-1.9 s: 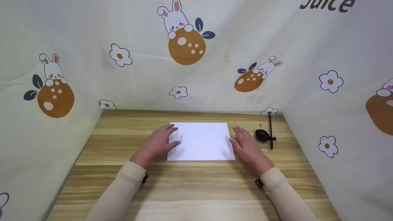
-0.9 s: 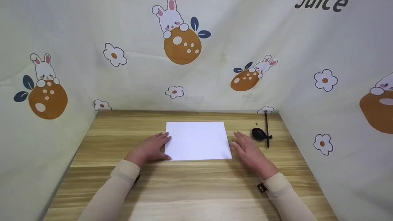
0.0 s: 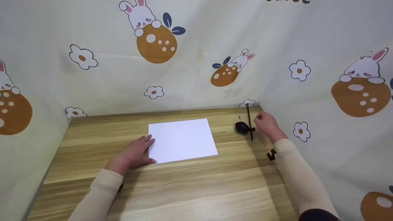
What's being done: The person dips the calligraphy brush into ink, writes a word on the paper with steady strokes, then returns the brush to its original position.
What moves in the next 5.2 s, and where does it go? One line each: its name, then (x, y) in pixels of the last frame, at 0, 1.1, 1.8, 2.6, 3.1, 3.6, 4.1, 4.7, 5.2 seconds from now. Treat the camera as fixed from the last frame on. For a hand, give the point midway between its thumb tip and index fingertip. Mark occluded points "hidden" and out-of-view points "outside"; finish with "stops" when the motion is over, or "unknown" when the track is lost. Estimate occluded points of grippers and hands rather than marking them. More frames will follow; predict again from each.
dark calligraphy brush: (250, 122) (250, 122) (254, 121) (258, 107) stops
right hand: (253, 122) (251, 127) (253, 124) (253, 115) (253, 113) (250, 113) stops

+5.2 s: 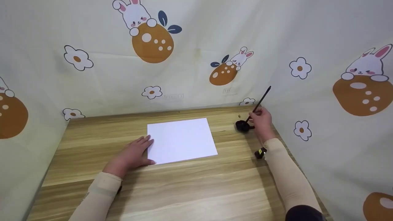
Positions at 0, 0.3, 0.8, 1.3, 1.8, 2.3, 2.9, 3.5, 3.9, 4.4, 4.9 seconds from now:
dark calligraphy brush: (257, 106) (259, 105) (260, 105) (257, 106) (261, 103) (263, 102) (242, 102) (211, 102) (185, 106) (170, 110) (162, 115)
right hand: (249, 114) (250, 114) (251, 113) (250, 111) (254, 110) (255, 108) (234, 108) (202, 109) (178, 113) (164, 117) (157, 122)

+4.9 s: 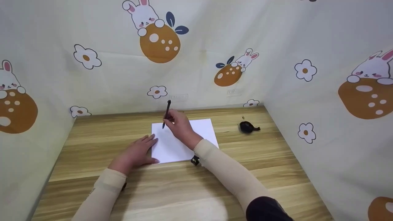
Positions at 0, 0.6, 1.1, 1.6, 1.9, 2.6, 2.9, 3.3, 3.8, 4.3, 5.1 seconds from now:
dark calligraphy brush: (166, 114) (164, 117) (163, 119) (162, 120) (162, 122) (163, 124) (163, 125) (163, 129) (163, 132) (163, 134) (172, 121)
right hand: (161, 121) (159, 123) (158, 126) (158, 127) (158, 128) (158, 132) (159, 134) (159, 137) (159, 141) (159, 143) (165, 130)

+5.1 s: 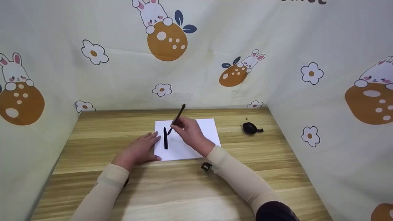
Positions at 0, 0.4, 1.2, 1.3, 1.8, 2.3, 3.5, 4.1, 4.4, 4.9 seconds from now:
dark calligraphy brush: (176, 120) (176, 117) (174, 118) (174, 119) (173, 121) (175, 123) (178, 130) (179, 132) (179, 132) (179, 128)
right hand: (168, 128) (169, 123) (167, 124) (167, 125) (167, 128) (170, 131) (172, 139) (173, 142) (173, 142) (174, 139)

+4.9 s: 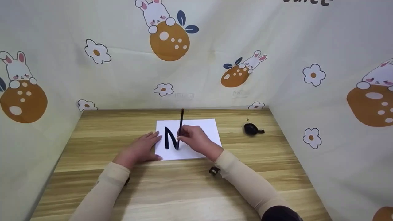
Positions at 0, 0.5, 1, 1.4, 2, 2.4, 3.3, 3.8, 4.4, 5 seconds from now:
dark calligraphy brush: (181, 128) (179, 121) (177, 121) (176, 119) (176, 116) (175, 114) (176, 108) (176, 109) (179, 107) (185, 111)
right hand: (174, 139) (174, 131) (172, 130) (171, 129) (171, 125) (171, 121) (172, 116) (172, 116) (174, 114) (179, 117)

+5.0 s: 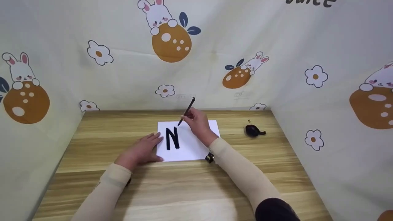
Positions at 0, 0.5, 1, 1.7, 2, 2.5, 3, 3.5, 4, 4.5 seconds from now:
dark calligraphy brush: (186, 112) (187, 115) (186, 115) (186, 117) (186, 119) (187, 122) (188, 125) (189, 128) stops
right hand: (180, 118) (181, 121) (180, 123) (180, 126) (180, 128) (181, 132) (182, 136) (183, 139) (184, 141) (185, 142)

